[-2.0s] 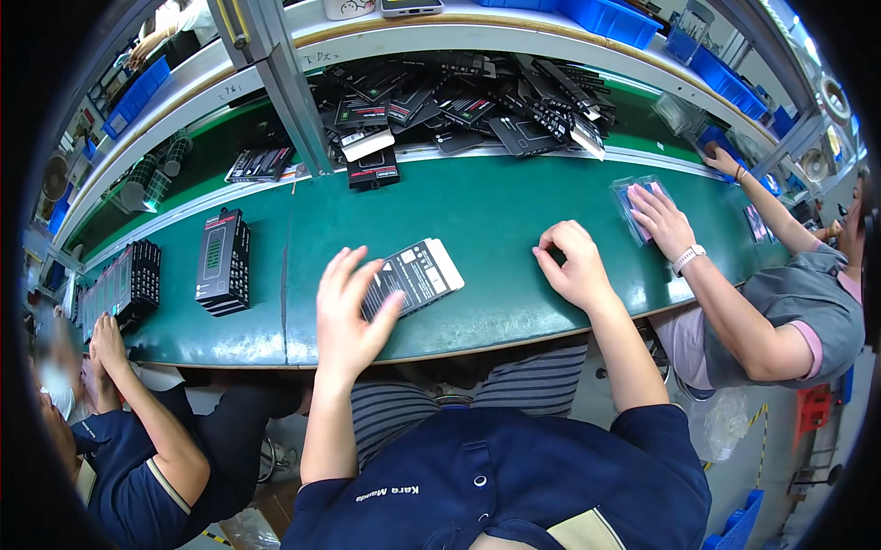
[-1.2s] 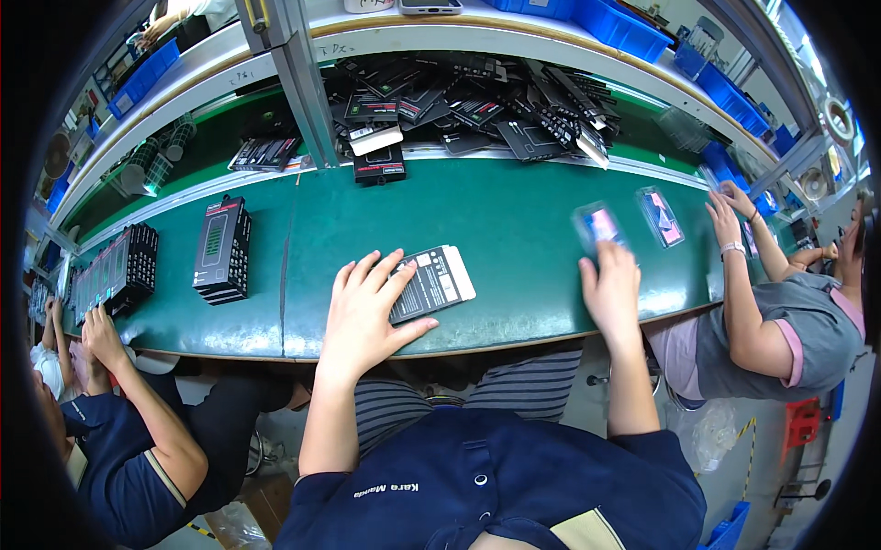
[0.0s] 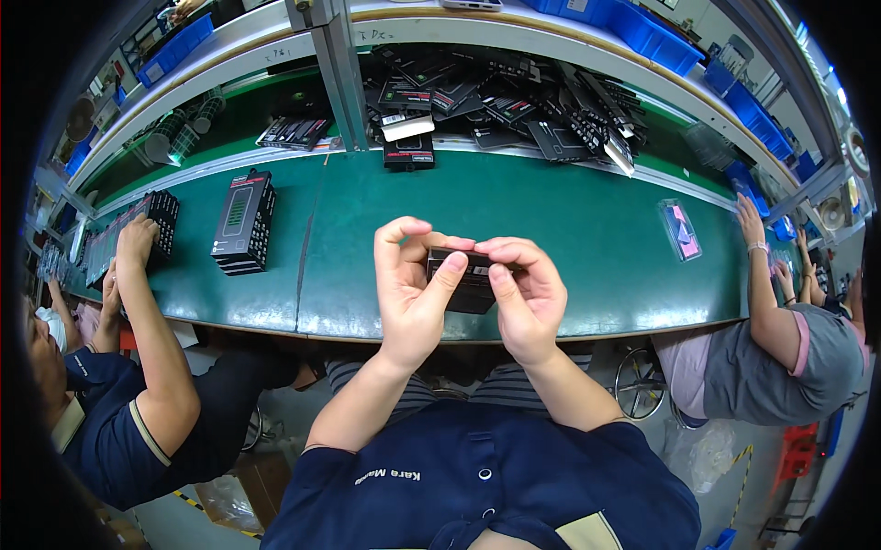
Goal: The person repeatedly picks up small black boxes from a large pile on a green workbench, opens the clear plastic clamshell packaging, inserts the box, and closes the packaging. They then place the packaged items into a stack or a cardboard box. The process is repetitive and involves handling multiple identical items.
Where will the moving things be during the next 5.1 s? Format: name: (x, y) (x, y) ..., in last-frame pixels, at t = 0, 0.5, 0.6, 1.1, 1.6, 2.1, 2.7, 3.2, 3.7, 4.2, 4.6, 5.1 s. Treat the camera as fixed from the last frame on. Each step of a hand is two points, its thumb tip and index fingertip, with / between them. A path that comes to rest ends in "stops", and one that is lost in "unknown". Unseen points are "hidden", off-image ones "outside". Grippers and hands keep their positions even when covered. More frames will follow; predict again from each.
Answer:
black retail box: (464, 279) (458, 275) (424, 270) (234, 217) (233, 214) (233, 214) (233, 214) (233, 214) (233, 214) hidden hidden hidden
black retail box: (409, 153) (409, 153) (409, 153) (403, 156) (417, 273) (432, 278) (465, 264) (465, 268) (461, 265) (223, 214) stops
black box with green phone picture: hidden hidden hidden hidden hidden hidden hidden hidden hidden hidden (427, 81) (473, 130)
clear blister tray with pink and blue item: (679, 228) (679, 228) (679, 228) (679, 228) (679, 228) (562, 258) hidden hidden hidden hidden hidden hidden
left hand: (459, 255)/(433, 239) (400, 244)/(389, 216) (406, 261)/(390, 220) (226, 213)/(209, 202) (424, 333)/(413, 249) (427, 288)/(423, 240) (472, 313)/(451, 226) (441, 245)/(427, 243) (407, 246)/(390, 214) (208, 216)/(201, 205) (222, 203)/(215, 195) (414, 192)/(378, 135)
right hand: (491, 269)/(491, 254) (452, 294)/(485, 288) (433, 328)/(450, 326) (406, 222)/(416, 167) (627, 232)/(648, 215) (556, 282)/(577, 275) (502, 292)/(489, 244) (488, 259)/(490, 242) (457, 291)/(485, 282) (431, 151)/(407, 122) (432, 144)/(420, 123) (535, 238)/(540, 227)

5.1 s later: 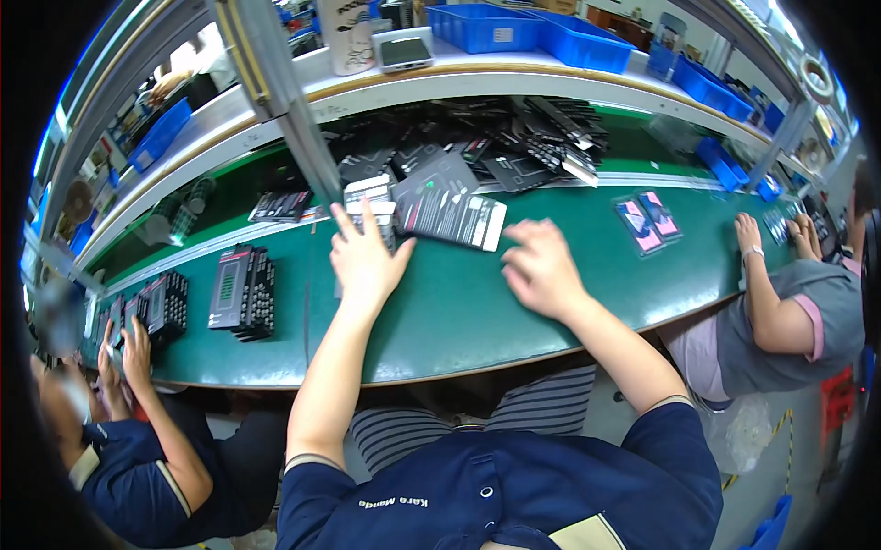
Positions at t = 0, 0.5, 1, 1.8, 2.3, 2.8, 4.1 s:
black retail box: (452, 217) (489, 389) (485, 338) (478, 305) (450, 311) (230, 285) (228, 295)
black retail box: hidden (433, 272) (433, 272) (433, 272) (433, 272) (434, 301) (438, 317)
black box with green phone picture: (435, 180) (439, 224) stops
clear blister tray with pink and blue item: (636, 223) (599, 247) (528, 331) hidden hidden hidden hidden
clear blister tray with pink and blue item: (658, 214) (658, 214) (658, 214) (658, 214) (658, 214) (658, 214) (499, 295)
left hand: (398, 244)/(356, 198) (486, 409)/(522, 367) (495, 365)/(487, 304) (465, 282)/(454, 273) (419, 302)/(418, 275) (219, 286)/(211, 275) (433, 345)/(416, 314)
right hand: (516, 267)/(517, 255) (597, 265)/(609, 247) (540, 359)/(540, 333) (507, 287)/(511, 274) (462, 347)/(485, 347) (454, 323)/(455, 291) (514, 311)/(523, 288)

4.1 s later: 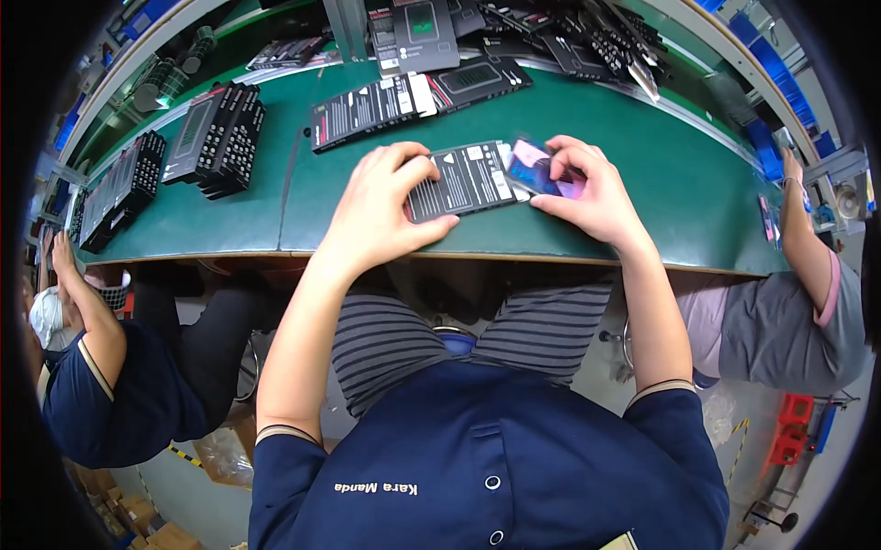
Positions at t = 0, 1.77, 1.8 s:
black retail box: (461, 180) (205, 108) (194, 115)
left hand: (442, 219)/(430, 177) (227, 117)/(201, 97) (207, 118)/(186, 106)
right hand: (545, 201)/(561, 177) (418, 174)/(392, 152) (417, 153)/(387, 125)

